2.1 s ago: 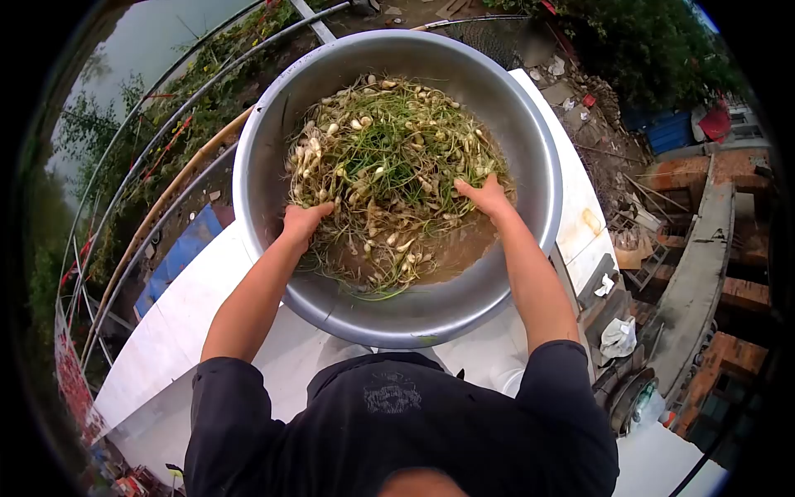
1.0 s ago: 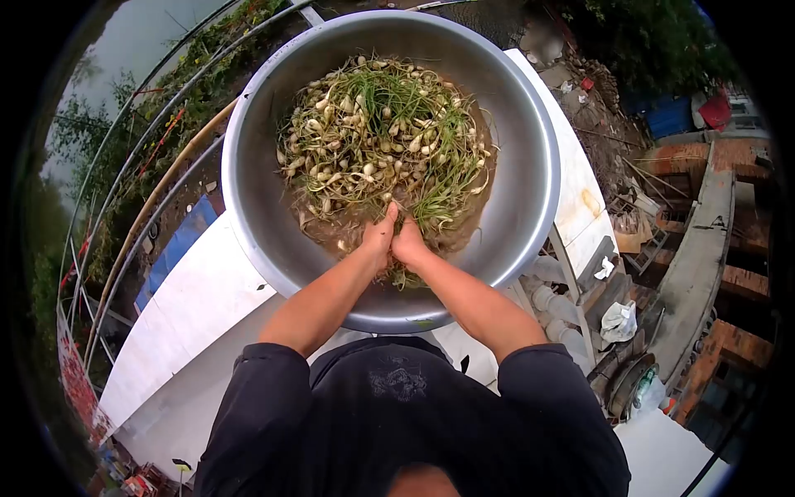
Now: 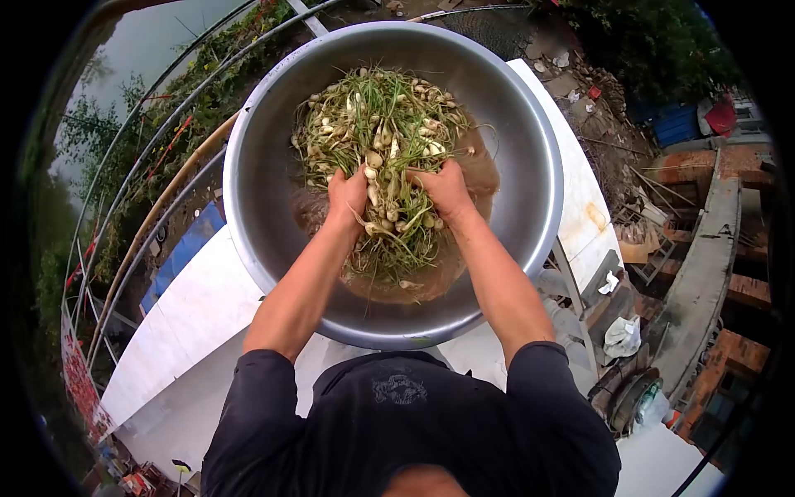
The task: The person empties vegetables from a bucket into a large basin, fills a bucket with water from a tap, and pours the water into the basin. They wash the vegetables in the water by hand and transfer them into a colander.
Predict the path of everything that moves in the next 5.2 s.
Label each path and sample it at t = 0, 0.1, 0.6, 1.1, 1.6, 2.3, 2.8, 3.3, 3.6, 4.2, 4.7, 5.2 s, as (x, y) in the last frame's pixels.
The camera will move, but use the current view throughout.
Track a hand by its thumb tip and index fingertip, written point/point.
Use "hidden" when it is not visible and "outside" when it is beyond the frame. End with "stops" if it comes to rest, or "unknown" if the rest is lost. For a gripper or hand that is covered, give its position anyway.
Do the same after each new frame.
bunch of green-stemmed onion bulbs: (385, 162) (389, 159) (385, 166) (377, 186) (387, 179) (390, 176) (387, 187) (386, 188) (386, 205) (386, 198) (392, 173) (386, 200)
left hand: (367, 161)/(350, 167) (365, 153)/(358, 157) (369, 153)/(323, 137) (332, 194)/(309, 179) (358, 219)/(358, 183) (342, 143)/(326, 127) (327, 136)/(307, 129) (334, 121)/(328, 108) (359, 128)/(355, 115) (331, 145)/(322, 161) (327, 98)/(343, 118) (331, 178)/(351, 187)
right hand: (407, 169)/(413, 159) (426, 153)/(429, 146) (420, 149)/(451, 124) (393, 240)/(407, 196) (439, 208)/(441, 181) (453, 167)/(453, 148) (419, 155)/(430, 140) (408, 119)/(419, 102) (362, 126)/(366, 109) (385, 154)/(414, 137) (424, 101)/(428, 111) (427, 178)/(438, 179)

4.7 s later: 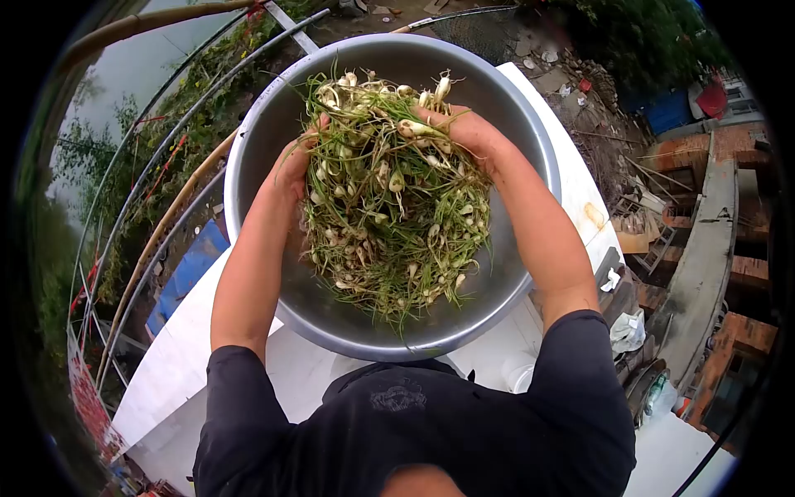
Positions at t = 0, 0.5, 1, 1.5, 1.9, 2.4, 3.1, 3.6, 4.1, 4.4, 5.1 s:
bunch of green-stemmed onion bulbs: (391, 193) (385, 217) (384, 161) (386, 190) (383, 184) (388, 163) (381, 177) (391, 172) (378, 181) (380, 202) (388, 229)
left hand: (322, 122)/(339, 139) (331, 198)/(351, 205) (298, 152)/(319, 151) (331, 239)/(340, 253) (389, 212)/(393, 217) (320, 193)/(294, 186) (342, 196)/(358, 194) (305, 192)/(289, 190) (342, 143)/(345, 158) (331, 168)/(342, 173) (358, 148)/(346, 114)
right hand: (419, 119)/(424, 127) (426, 193)/(437, 192) (468, 115)/(454, 105) (454, 225)/(476, 219) (400, 230)/(402, 216) (474, 163)/(498, 156) (428, 202)/(436, 172) (490, 147)/(506, 137) (390, 151)/(403, 133) (402, 178)/(397, 157) (368, 141)/(372, 119)

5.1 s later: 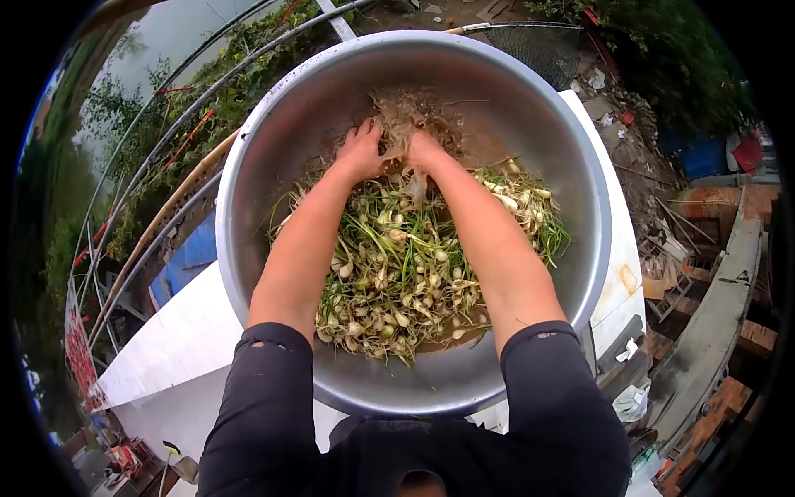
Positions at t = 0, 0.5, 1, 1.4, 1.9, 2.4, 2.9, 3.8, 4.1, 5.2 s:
bunch of green-stemmed onion bulbs: (404, 261) (401, 266) (408, 275) (412, 287) (426, 288) stops
left hand: (383, 164)/(375, 122) (367, 193)/(361, 176) (387, 231)/(386, 204) (402, 242)/(389, 202) (337, 194)/(322, 186) (360, 220)/(336, 162) (548, 420)/(547, 409) (522, 481)/(522, 476) (497, 461)/(494, 457) outside
right hand: (396, 159)/(405, 132) (440, 221)/(456, 201) (430, 235)/(421, 211) (458, 259)/(452, 222) (537, 387)/(536, 376) (457, 488)/(452, 490) outside outside outside outside

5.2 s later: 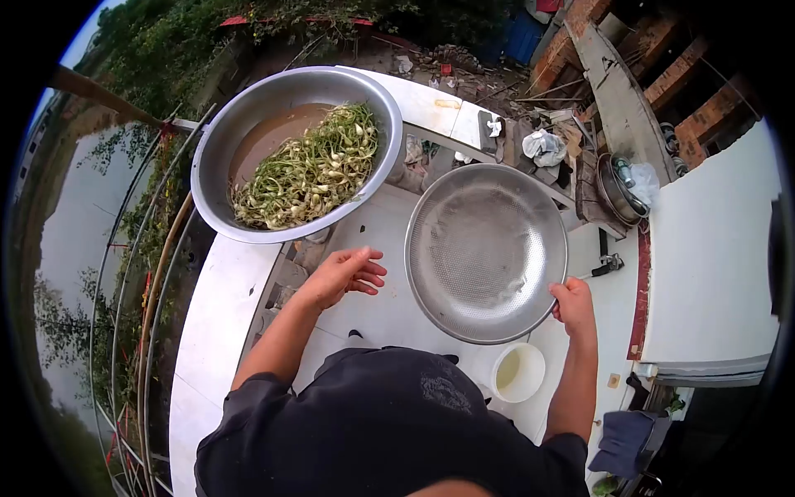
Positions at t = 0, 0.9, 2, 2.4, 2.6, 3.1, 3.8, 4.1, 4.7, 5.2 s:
bunch of green-stemmed onion bulbs: (311, 171) (311, 171) (305, 179) (290, 161) (287, 136) (248, 95) (173, 152) (135, 228) (202, 299) (213, 306)
round steel colander: (486, 253) (172, 198) (212, 302) stops
left hand: (364, 248)/(378, 259) (167, 251)/(172, 251) (271, 187)/(262, 215) (267, 157)/(269, 186) (260, 138)/(266, 155) (224, 99)/(228, 109) (144, 164)/(155, 176) (106, 245)/(116, 249) (199, 307)/(203, 317) (203, 317)/(208, 330)
right hand: (554, 288)/(554, 297) (347, 114)/(355, 114) (328, 129)/(346, 126) (303, 127)/(300, 141) (292, 100)/(285, 112) (263, 60)/(249, 73) (175, 111)/(166, 131) (130, 185)/(127, 200) (190, 281)/(190, 277) (214, 290)/(211, 276)

